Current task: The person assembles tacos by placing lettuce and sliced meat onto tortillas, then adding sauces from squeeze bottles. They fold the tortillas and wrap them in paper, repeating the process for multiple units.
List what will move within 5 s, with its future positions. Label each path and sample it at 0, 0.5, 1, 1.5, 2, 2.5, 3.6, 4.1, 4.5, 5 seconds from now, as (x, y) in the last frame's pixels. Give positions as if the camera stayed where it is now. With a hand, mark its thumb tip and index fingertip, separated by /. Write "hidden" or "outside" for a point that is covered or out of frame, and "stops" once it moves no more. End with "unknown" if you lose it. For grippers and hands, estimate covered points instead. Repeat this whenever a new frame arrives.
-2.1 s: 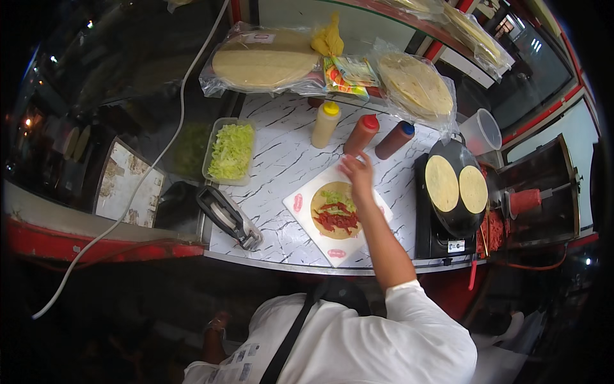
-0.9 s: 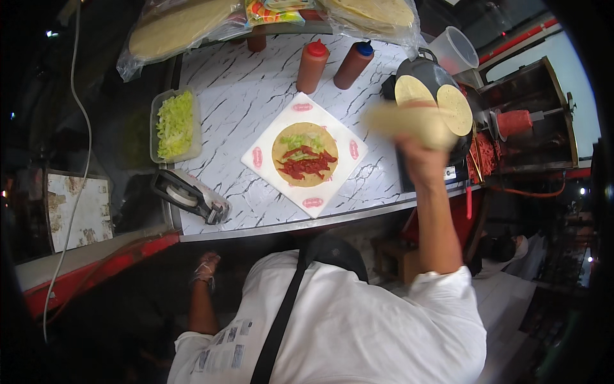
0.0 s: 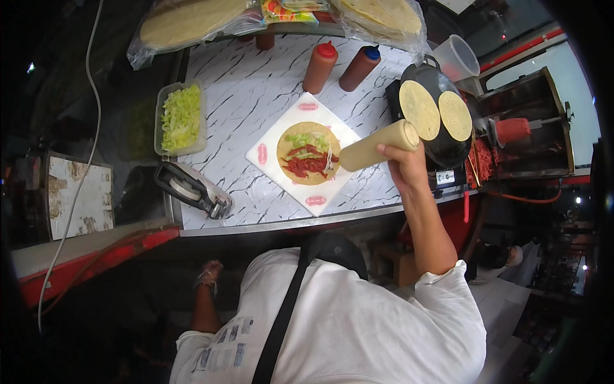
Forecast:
mayonnaise squeeze bottle with yellow cap: (378, 146) (381, 133) (374, 122) (346, 133) (376, 136) (363, 107) (275, 71) stops
left hand: (221, 265)/(219, 264) (220, 266)/(218, 264) (221, 269)/(219, 266) (220, 270)/(218, 268) (223, 267)/(221, 265) (219, 259)/(216, 258) (262, 176)/(264, 172) (271, 159)/(271, 156) (281, 161)/(277, 156) (291, 173)/(303, 160)
right hand: (381, 146)/(387, 126) (383, 135)/(392, 117) (372, 129)/(385, 105) (350, 127)/(358, 106) (375, 138)/(383, 118) (365, 96)/(363, 91) (352, 149)/(352, 139) (353, 153)/(359, 144) (352, 157)/(359, 145) (311, 113)/(319, 104)

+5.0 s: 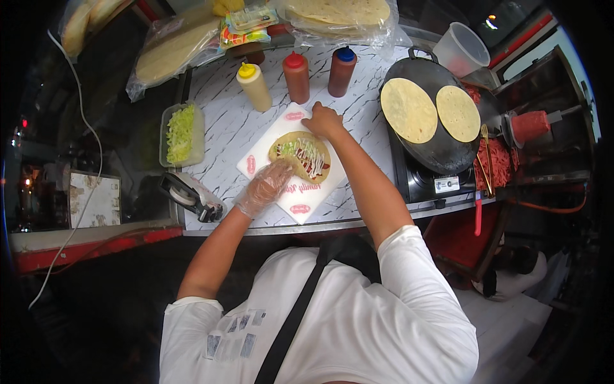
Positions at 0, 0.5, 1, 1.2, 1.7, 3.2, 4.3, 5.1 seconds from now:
tortilla filled with lettuce and meat: (299, 158) (308, 159) (305, 154) (306, 155) (308, 163) (298, 181) hidden hidden
left hand: (284, 181)/(294, 169) (291, 160)/(294, 150) (291, 165)/(294, 156) (291, 169)/(294, 161) (294, 161)/(295, 151) (287, 191)/(290, 187) (289, 163)/(290, 155) (269, 161)/(270, 151)
right hand: (307, 122)/(316, 112) (299, 138)/(305, 138) (324, 154)/(329, 139) (313, 121)/(322, 108) (301, 140)/(302, 137) (311, 192)/(312, 189) (305, 158)/(307, 149) (298, 166)/(286, 154)

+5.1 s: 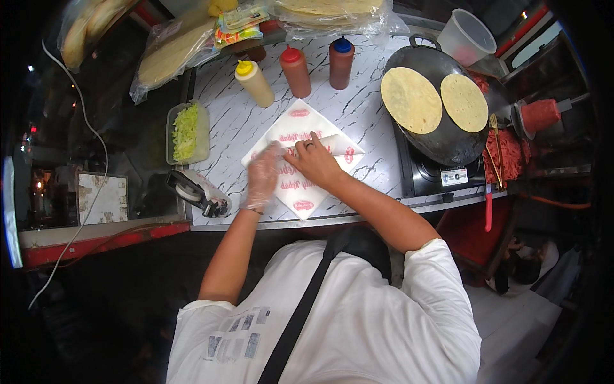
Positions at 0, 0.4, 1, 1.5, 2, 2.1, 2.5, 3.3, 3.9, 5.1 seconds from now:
printed wrapping paper sheet: (297, 151) (307, 136) (300, 122) (301, 101) (243, 169) (221, 185) (202, 213) (193, 236) (194, 223) (341, 201)
dark green cloth: hidden hidden hidden hidden hidden hidden (545, 208) (245, 187) (329, 222) (526, 178)
left hand: (273, 156)/(274, 146) (277, 141)/(279, 139) (277, 135)/(273, 128) (277, 119)/(272, 114) (270, 196)/(263, 195) (257, 213)/(248, 210) (227, 227)/(226, 222) (212, 252)/(211, 236) (225, 244)/(227, 222) (363, 213)/(348, 191)
right hand: (302, 160)/(290, 148) (304, 147)/(301, 137) (303, 128)/(299, 113) (508, 207)/(515, 207) (530, 184)/(537, 182) (533, 179)/(537, 179) (556, 208)/(554, 207) (251, 205)/(239, 193) (340, 241)/(327, 211) (521, 175)/(534, 177)

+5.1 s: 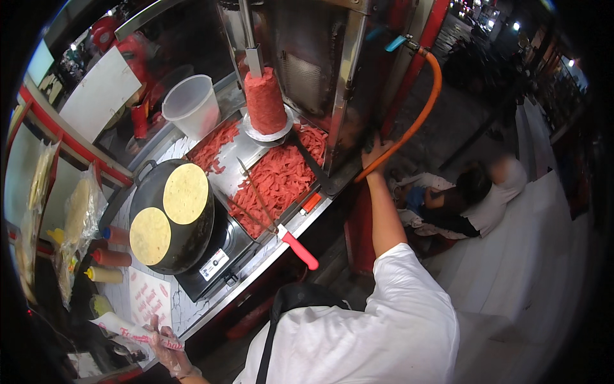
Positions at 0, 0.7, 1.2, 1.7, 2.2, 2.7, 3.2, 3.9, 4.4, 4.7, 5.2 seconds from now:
printed wrapping paper sheet: (137, 333) (134, 321) (144, 319) (133, 340) (126, 362) (121, 355) (118, 346) (121, 310) (146, 317) (154, 316) (165, 308)
left hand: (153, 335)/(149, 323) (152, 324)/(148, 312) (164, 325)/(164, 316) (151, 355)/(152, 343) (137, 370)/(141, 366) (132, 362)/(138, 361) (131, 352)/(131, 350) (139, 323)/(135, 316) (145, 322)/(136, 314) (161, 332)/(161, 336) (170, 322)/(169, 327)
right hand: (364, 147)/(379, 133) (362, 146)/(373, 133) (374, 159)/(378, 146) (145, 350)/(139, 340) (141, 348)/(145, 347) (152, 342)/(154, 339) (133, 344)/(139, 339) (129, 322)/(127, 310) (149, 318)/(140, 311) (170, 327)/(171, 326) (166, 315)/(161, 303)

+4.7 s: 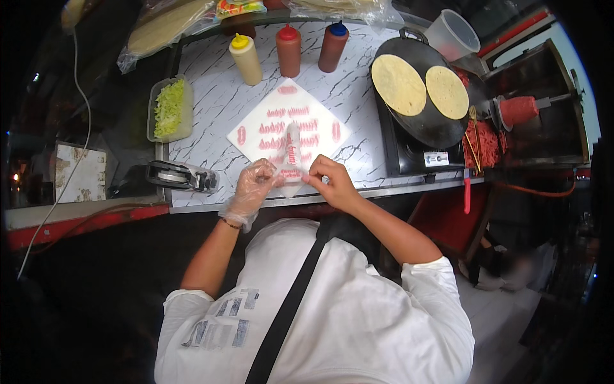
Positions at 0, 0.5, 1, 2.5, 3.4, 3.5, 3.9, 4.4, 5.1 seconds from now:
left hand: (282, 178)/(275, 183) (279, 170)/(271, 175) (302, 199)/(299, 169) stops
right hand: (306, 179)/(309, 179) (290, 161)/(294, 143) (294, 158)/(296, 141) (287, 164)/(291, 160) (296, 155)/(300, 145) (297, 158)/(296, 148) (309, 173)/(294, 159) (230, 179)/(223, 162) (235, 174)/(237, 173)

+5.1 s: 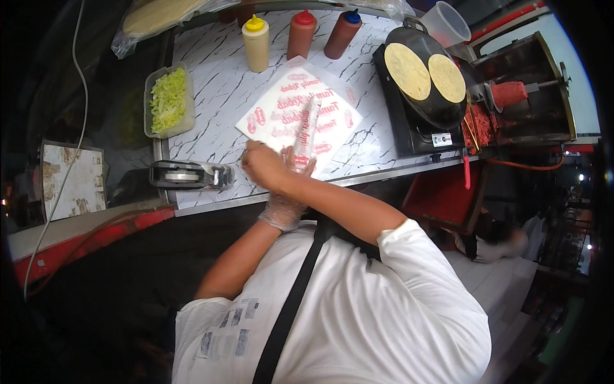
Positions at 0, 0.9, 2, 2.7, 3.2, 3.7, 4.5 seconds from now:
printed wrapping paper sheet: (306, 132) (305, 130) (312, 135) (239, 92) (231, 102) stops
printed wrapping paper sheet: (303, 110) (303, 110) (305, 109) (304, 124) (295, 125) (283, 124) (283, 124)
brass tongs: (470, 125) (470, 125) (470, 125) (470, 125) (470, 125) (470, 125) (470, 80)
left hand: (318, 186)/(314, 159) (319, 186)/(313, 160) (314, 130)/(296, 105) (251, 92)/(242, 75) (299, 116)/(293, 98) (285, 121)/(283, 102) (281, 124)/(278, 103)
right hand: (245, 167)/(246, 165) (300, 137)/(310, 129) (331, 138)/(330, 123) (320, 172)/(314, 148) (377, 178)/(376, 166) (464, 140)/(474, 132) (494, 107)/(496, 96)

